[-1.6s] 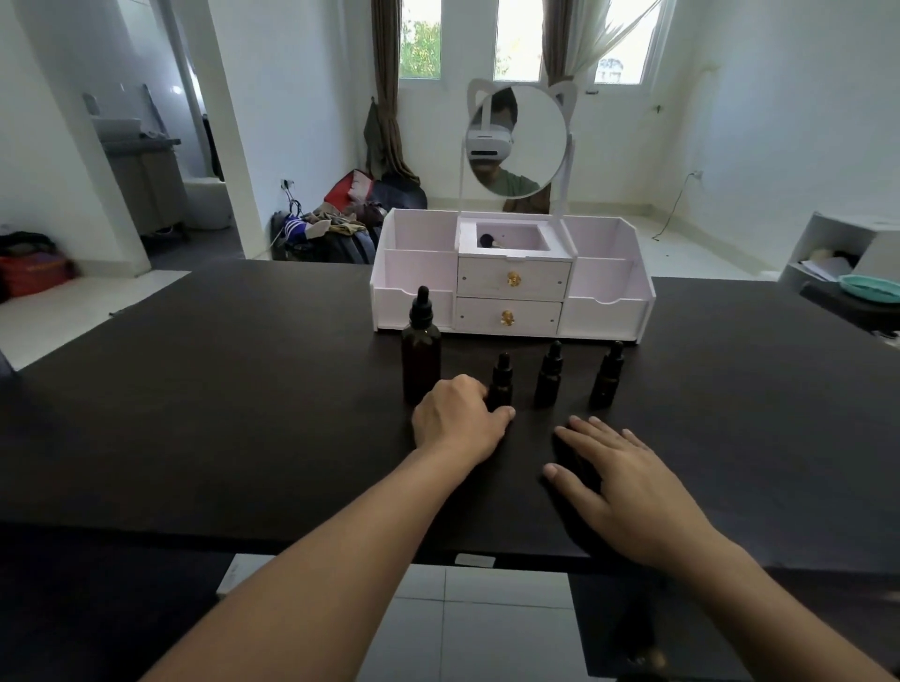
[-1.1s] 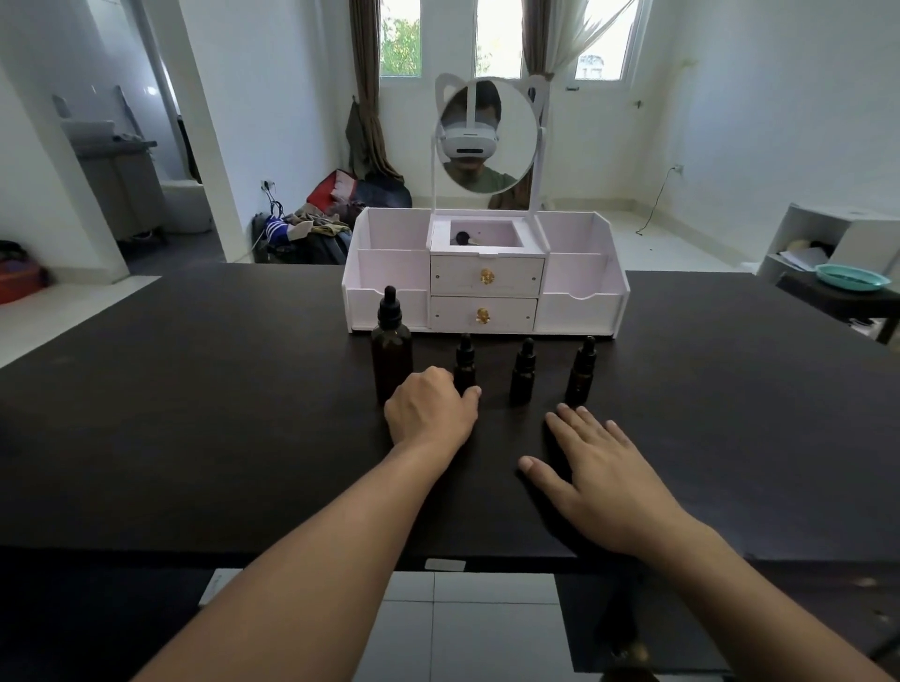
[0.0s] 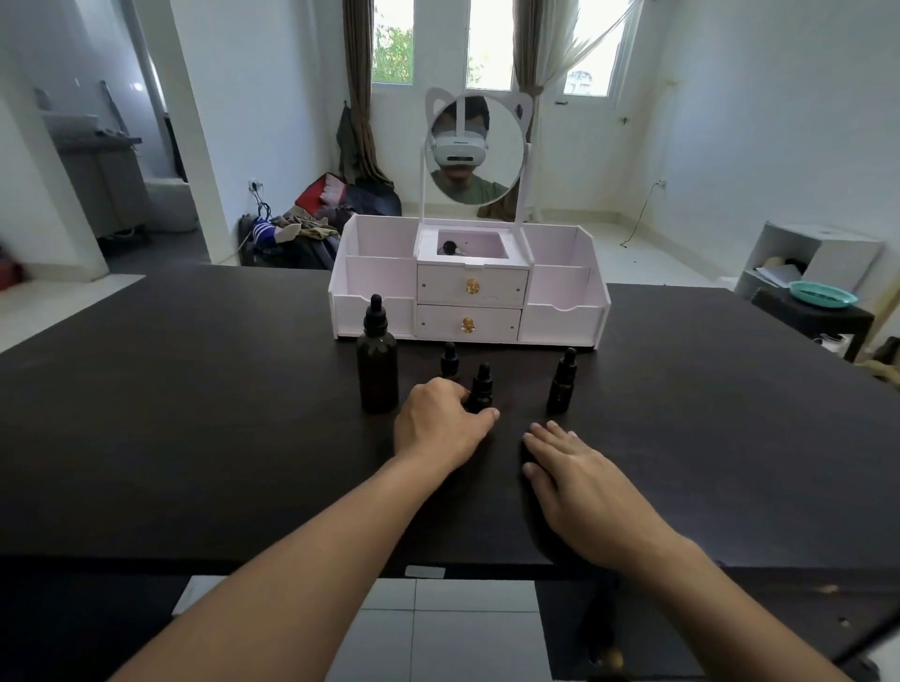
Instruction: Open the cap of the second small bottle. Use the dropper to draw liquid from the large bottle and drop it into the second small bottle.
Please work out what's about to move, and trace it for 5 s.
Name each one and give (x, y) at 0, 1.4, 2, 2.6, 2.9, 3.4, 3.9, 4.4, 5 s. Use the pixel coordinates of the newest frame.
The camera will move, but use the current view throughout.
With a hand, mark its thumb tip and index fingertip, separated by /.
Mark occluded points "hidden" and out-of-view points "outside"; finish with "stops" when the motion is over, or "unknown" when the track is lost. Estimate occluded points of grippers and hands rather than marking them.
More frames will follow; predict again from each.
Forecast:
small dark glass bottle: (480, 404) (366, 426) stops
small black dropper cap: (482, 378) (364, 391) (360, 388) (363, 387) (361, 389) (369, 345) (434, 406) (428, 412) (420, 415)
left hand: (495, 405)/(475, 409) (388, 435)/(371, 434) (386, 437)/(367, 424) (387, 437)/(360, 433) (387, 437)/(366, 433) (383, 426)/(368, 417) (384, 424)/(366, 416) (391, 428)/(363, 403) (382, 430)/(362, 416)
right hand: (523, 458)/(518, 420) (348, 396)/(361, 387) (338, 395)/(365, 381) (349, 396)/(362, 390) (353, 407)/(346, 388) (379, 353)/(352, 346) (421, 410)/(432, 396) (414, 421)/(429, 401) (377, 294)/(389, 287)

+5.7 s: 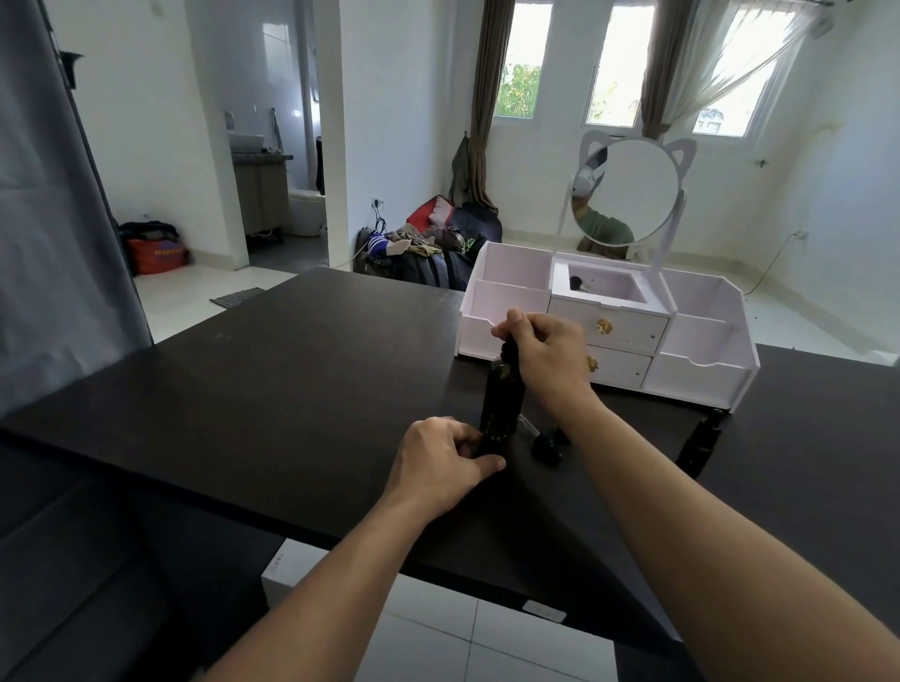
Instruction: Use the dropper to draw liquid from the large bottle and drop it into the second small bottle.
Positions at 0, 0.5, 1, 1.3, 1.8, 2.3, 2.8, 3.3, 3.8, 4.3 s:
large dropper with black bulb: (510, 346) (513, 343) (528, 292) (543, 255) (519, 325) (514, 336) (514, 340) (516, 331) (548, 262) (521, 313)
right hand: (513, 308)/(495, 328) (516, 303)/(498, 319) (527, 252)/(514, 266) (547, 203)/(530, 223) (518, 281)/(503, 299) (512, 291)/(497, 309) (510, 294)/(497, 313) (514, 287)/(500, 299) (551, 215)/(536, 229) (522, 274)/(507, 291)

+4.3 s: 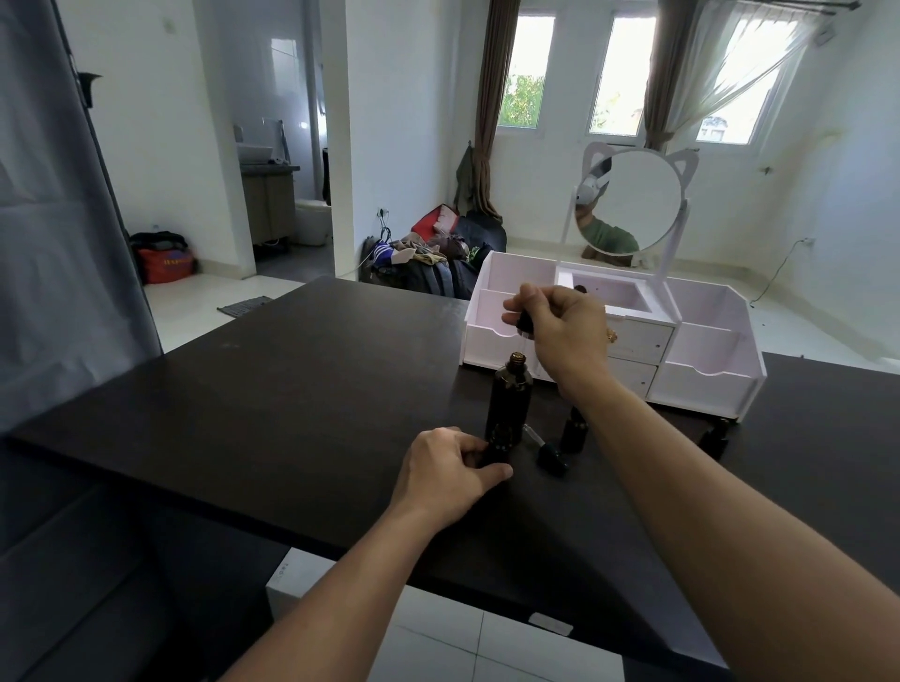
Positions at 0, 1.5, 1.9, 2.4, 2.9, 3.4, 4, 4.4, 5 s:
large dropper with black bulb: (526, 323) (547, 270) (527, 321) (517, 347) (515, 351) (541, 299) (528, 319) (518, 350) (520, 349)
right hand: (527, 285)/(512, 302) (551, 220)/(534, 240) (523, 275)/(509, 297) (514, 302)/(500, 317) (508, 310)/(498, 325) (545, 254)/(533, 266) (526, 279)/(516, 291) (507, 327)/(509, 327) (516, 327)/(511, 331)

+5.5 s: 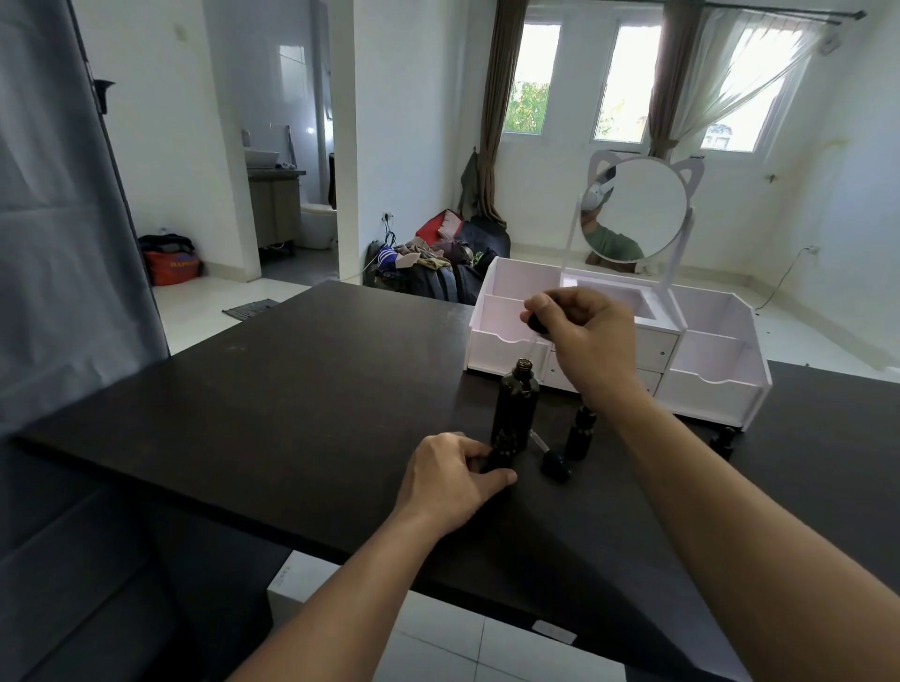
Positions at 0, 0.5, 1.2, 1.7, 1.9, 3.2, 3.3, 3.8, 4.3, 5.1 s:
large dropper with black bulb: (539, 323) (563, 279) (523, 358) (522, 362) (525, 357) (538, 329) (539, 329) (537, 331) (553, 299) (535, 349)
right hand: (535, 300)/(534, 300) (564, 246)/(556, 248) (515, 331)/(512, 337) (515, 337)/(512, 345) (520, 330)/(512, 338) (540, 300)/(529, 312) (540, 300)/(530, 312) (536, 304)/(529, 314) (552, 268)/(545, 276) (532, 316)/(527, 322)

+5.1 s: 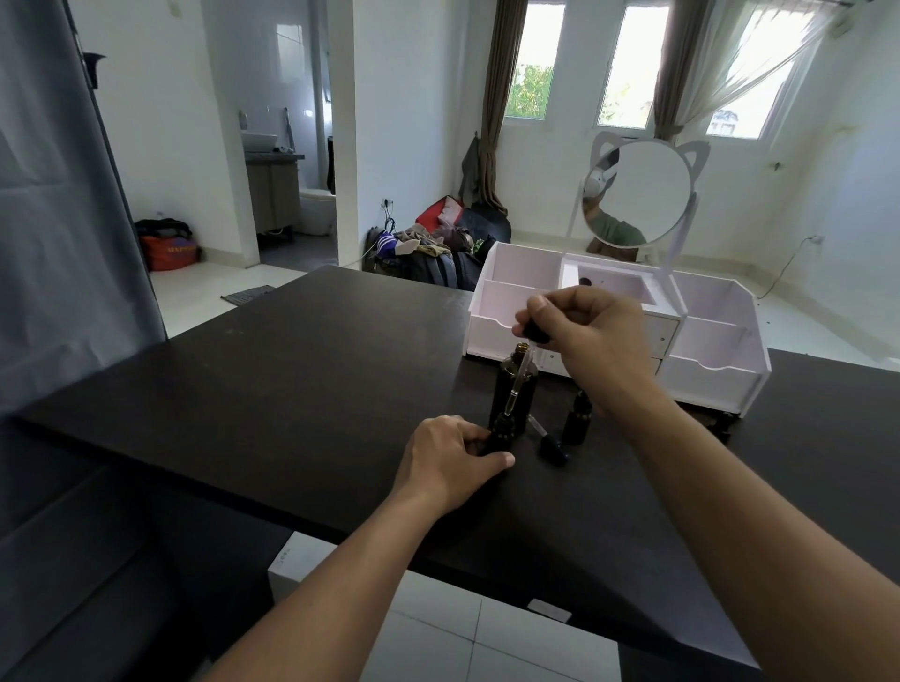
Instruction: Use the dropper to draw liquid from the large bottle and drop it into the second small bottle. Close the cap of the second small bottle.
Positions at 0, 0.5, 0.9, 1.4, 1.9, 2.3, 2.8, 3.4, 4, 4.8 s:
small black dropper cap: (550, 447) (550, 447) (550, 447) (550, 447) (550, 447) (550, 447) (550, 447) (561, 419) (519, 391) (506, 408)
large dropper with black bulb: (534, 333) (522, 348) (528, 337) (567, 264) (527, 336) (522, 351) (523, 342) stops
right hand: (532, 300)/(526, 306) (518, 318)/(512, 329) (525, 306)/(518, 314) (567, 232)/(560, 237) (516, 311)/(516, 317) (510, 325)/(510, 329) (538, 387)/(545, 382) (561, 423)/(563, 414) (523, 397)/(503, 372) (485, 408)/(518, 403)

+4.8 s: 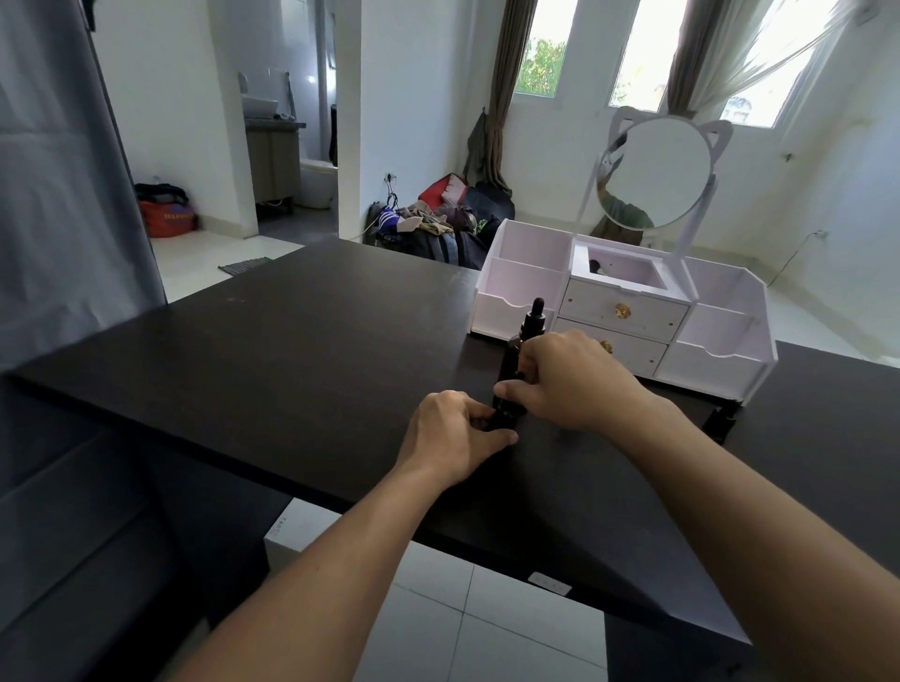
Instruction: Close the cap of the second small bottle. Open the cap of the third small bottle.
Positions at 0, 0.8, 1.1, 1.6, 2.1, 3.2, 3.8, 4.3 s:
small dark glass bottle: (503, 418) (503, 417) (504, 418) (503, 419) (503, 418) (504, 422) (503, 420) (587, 435)
small black dropper cap: (515, 384) (516, 383) (517, 382) (514, 383) (515, 386) (516, 391) (511, 392) (596, 407)
left hand: (516, 428)/(495, 409) (517, 428)/(497, 410) (518, 428)/(496, 409) (517, 428)/(496, 413) (516, 427)/(497, 413) (522, 437)/(501, 420) (519, 433)/(503, 418) (605, 449)/(574, 432)
right hand: (493, 383)/(527, 380) (510, 393)/(507, 370) (512, 390)/(510, 372) (503, 387)/(523, 383) (515, 400)/(504, 380) (521, 405)/(496, 391) (555, 470)/(542, 426) (670, 529)/(636, 473)

